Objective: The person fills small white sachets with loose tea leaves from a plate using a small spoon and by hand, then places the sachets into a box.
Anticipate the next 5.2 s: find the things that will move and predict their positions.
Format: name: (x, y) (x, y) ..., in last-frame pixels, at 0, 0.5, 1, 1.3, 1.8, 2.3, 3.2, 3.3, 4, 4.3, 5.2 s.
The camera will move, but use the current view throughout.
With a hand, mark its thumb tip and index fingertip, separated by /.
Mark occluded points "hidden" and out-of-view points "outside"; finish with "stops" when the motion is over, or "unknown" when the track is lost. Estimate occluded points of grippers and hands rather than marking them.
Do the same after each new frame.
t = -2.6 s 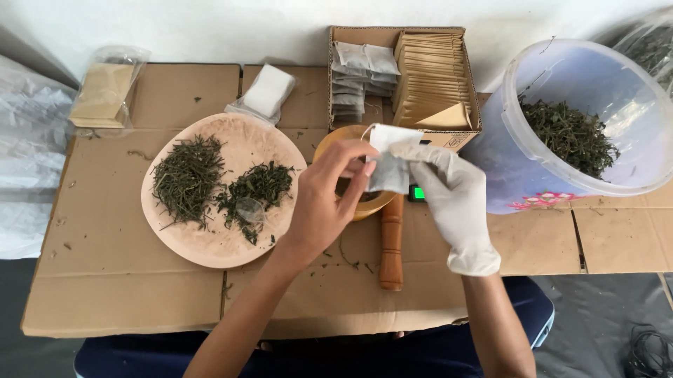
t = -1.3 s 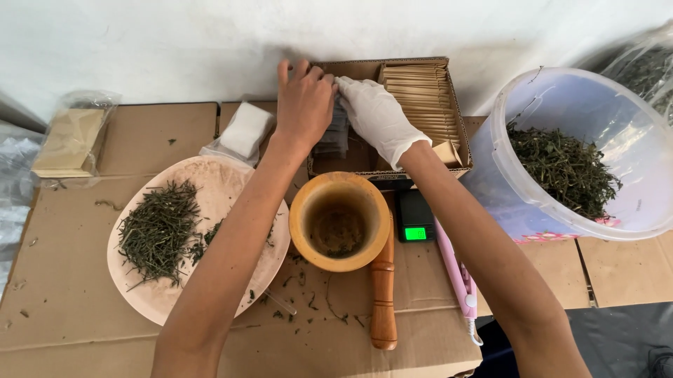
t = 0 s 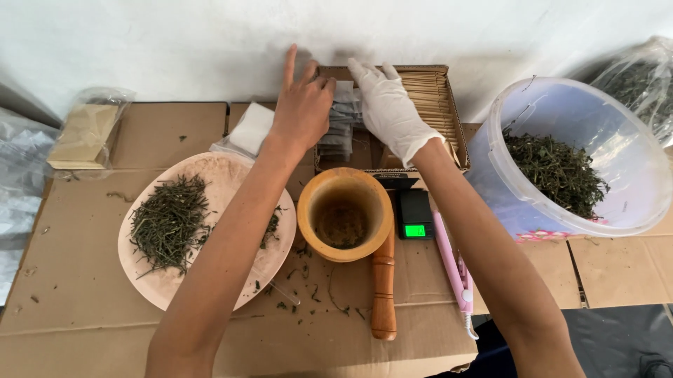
filled white tea sachet: (345, 92) (333, 98) (318, 107) stops
clear packet of empty white sachets: (249, 131) (249, 131) (268, 129) (255, 130) (240, 136) (248, 137) (247, 138) (245, 139) (241, 137) (237, 148) (234, 155)
white drawstring sachet: hidden hidden hidden hidden hidden hidden (234, 151) (232, 152) (210, 172) (190, 190) (220, 232)
left hand: (318, 99)/(323, 92) (219, 146)/(226, 129) (231, 161)/(233, 153) (220, 151)/(220, 150) (217, 157)/(224, 155) (234, 153)/(235, 156) (236, 157)/(230, 161) (232, 157)/(226, 161) (184, 169)/(182, 175) (153, 201)/(166, 198) (226, 260)/(212, 256)
right hand: (369, 96)/(353, 61) (299, 139)/(264, 95) (240, 168)/(243, 172) (248, 181)/(250, 174) (260, 182)/(256, 147) (242, 171)/(243, 144) (251, 183)/(245, 147) (248, 183)/(243, 147) (241, 181)/(248, 149) (223, 193)/(226, 174) (220, 236)/(224, 229)

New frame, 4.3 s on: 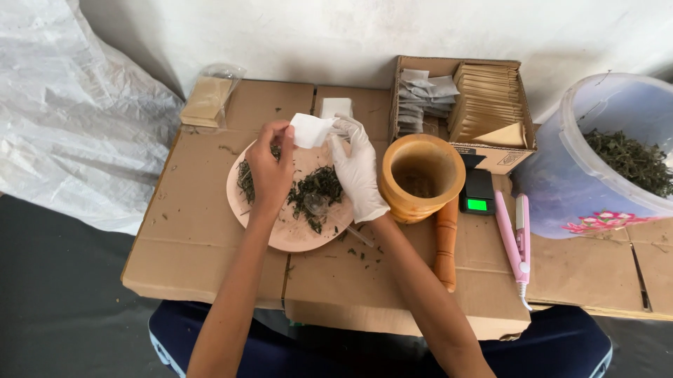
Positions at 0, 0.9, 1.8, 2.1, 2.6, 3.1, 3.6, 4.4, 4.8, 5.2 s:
white drawstring sachet: (310, 130) (326, 166) (318, 157) (318, 161) (319, 161) (321, 162) (312, 153) (314, 155) (318, 172) (317, 163)
left hand: (291, 128)/(297, 130) (331, 184)/(323, 178) (315, 176)/(309, 173) (314, 181)/(309, 176) (308, 172)/(303, 173) (308, 168)/(302, 172) (310, 168)/(305, 170) (312, 169)/(310, 166) (311, 174)/(322, 166) (308, 174)/(307, 157)
right hand: (328, 139)/(333, 125) (322, 172)/(325, 169) (316, 176)/(317, 170) (314, 178)/(318, 171) (321, 178)/(323, 176) (319, 176)/(320, 177) (323, 176)/(318, 159) (323, 175)/(322, 168) (336, 166)/(330, 155) (316, 178)/(326, 158)

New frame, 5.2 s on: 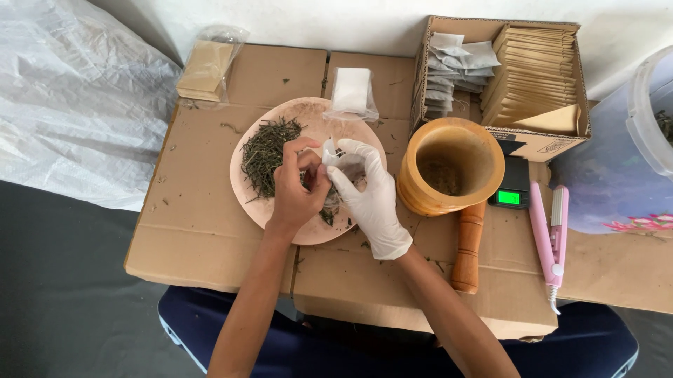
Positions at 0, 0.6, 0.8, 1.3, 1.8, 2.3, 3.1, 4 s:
white drawstring sachet: (329, 152) (327, 150) (323, 150) (325, 163) (326, 167) (321, 164) (326, 166) (324, 168)
left hand: (319, 164)/(317, 146) (318, 162)/(316, 150) (318, 163)/(319, 152) (344, 171)/(339, 144) (346, 176)/(333, 167) (339, 170)/(334, 153) (325, 169)/(322, 150) (323, 166)/(325, 152)
right hand: (328, 169)/(339, 146) (333, 165)/(330, 165) (332, 167)/(326, 165) (343, 162)/(341, 156) (349, 167)/(338, 161) (335, 169)/(334, 160) (324, 175)/(328, 162) (326, 177)/(327, 177)

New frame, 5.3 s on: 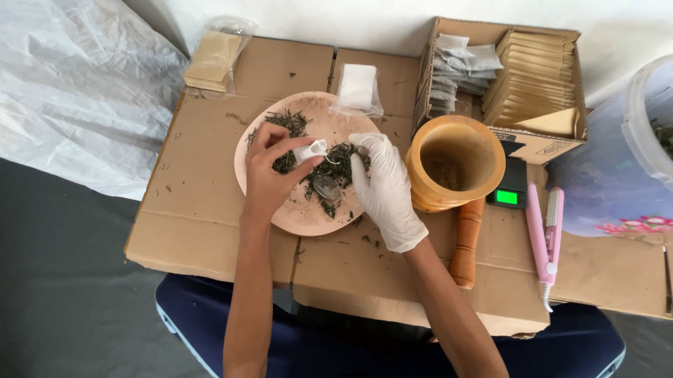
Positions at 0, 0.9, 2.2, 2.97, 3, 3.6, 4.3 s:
white drawstring sachet: (309, 152) (304, 167) (307, 166) (312, 169) stops
small clear plastic spoon: (343, 203) (345, 191) (346, 194) (368, 173) (368, 173) (354, 194) (356, 179)
left hand: (320, 154)/(313, 140) (313, 172)/(308, 157) (316, 172)/(311, 157) (319, 175)/(315, 160) stops
right hand: (350, 154)/(349, 137) (359, 214)/(360, 209) (361, 217)/(356, 202) (380, 203)/(372, 178) (379, 204)/(371, 179) (374, 212)/(370, 197) (404, 207)/(395, 191)

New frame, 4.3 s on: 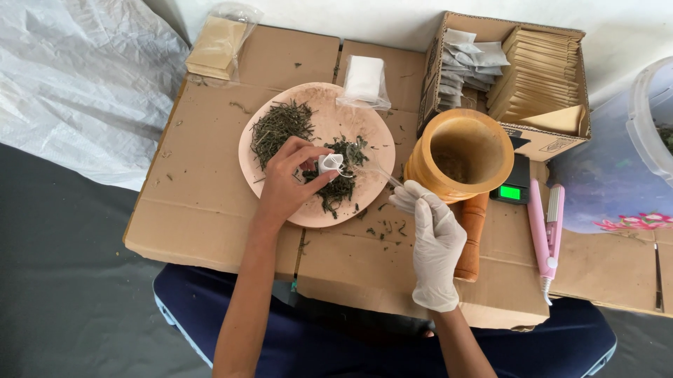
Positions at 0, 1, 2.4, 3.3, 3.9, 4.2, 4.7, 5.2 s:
small clear plastic spoon: (374, 171) (374, 196) (383, 224) stops
left hand: (337, 171)/(334, 153) (338, 173)/(334, 154) (341, 180)/(338, 157) (340, 177)/(337, 163) (341, 180)/(332, 166) (341, 180)/(337, 162) (342, 181)/(335, 143) (340, 180)/(324, 141)
right hand: (419, 201)/(410, 186) (381, 210)/(393, 191) (355, 155)/(361, 135) (354, 150)/(347, 148) (345, 164)/(335, 154) (348, 164)/(336, 150) (350, 167)/(336, 152) (347, 170)/(330, 158)

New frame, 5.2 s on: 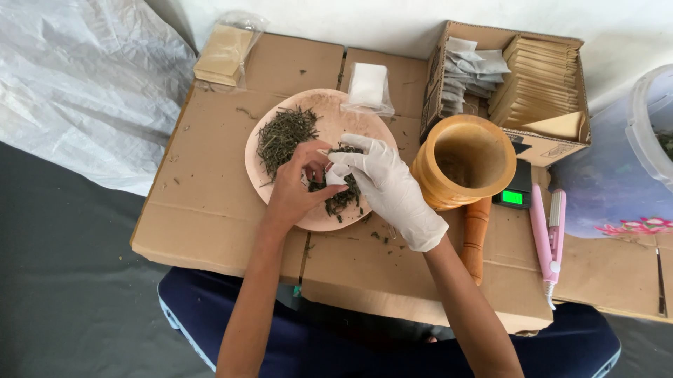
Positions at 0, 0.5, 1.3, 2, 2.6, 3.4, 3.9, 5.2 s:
left hand: (344, 184)/(328, 146) (346, 189)/(338, 156) (349, 188)/(343, 154) (352, 192)/(340, 166) (342, 182)/(339, 168) (328, 167)/(323, 181) (327, 176)/(322, 186) (345, 193)/(343, 163)
right hand: (351, 174)/(334, 162) (348, 165)/(344, 159) (350, 174)/(346, 163) (345, 175)/(344, 172) (339, 178)/(334, 174) (337, 179)/(335, 174) (334, 182)/(336, 183) (345, 181)/(340, 175)

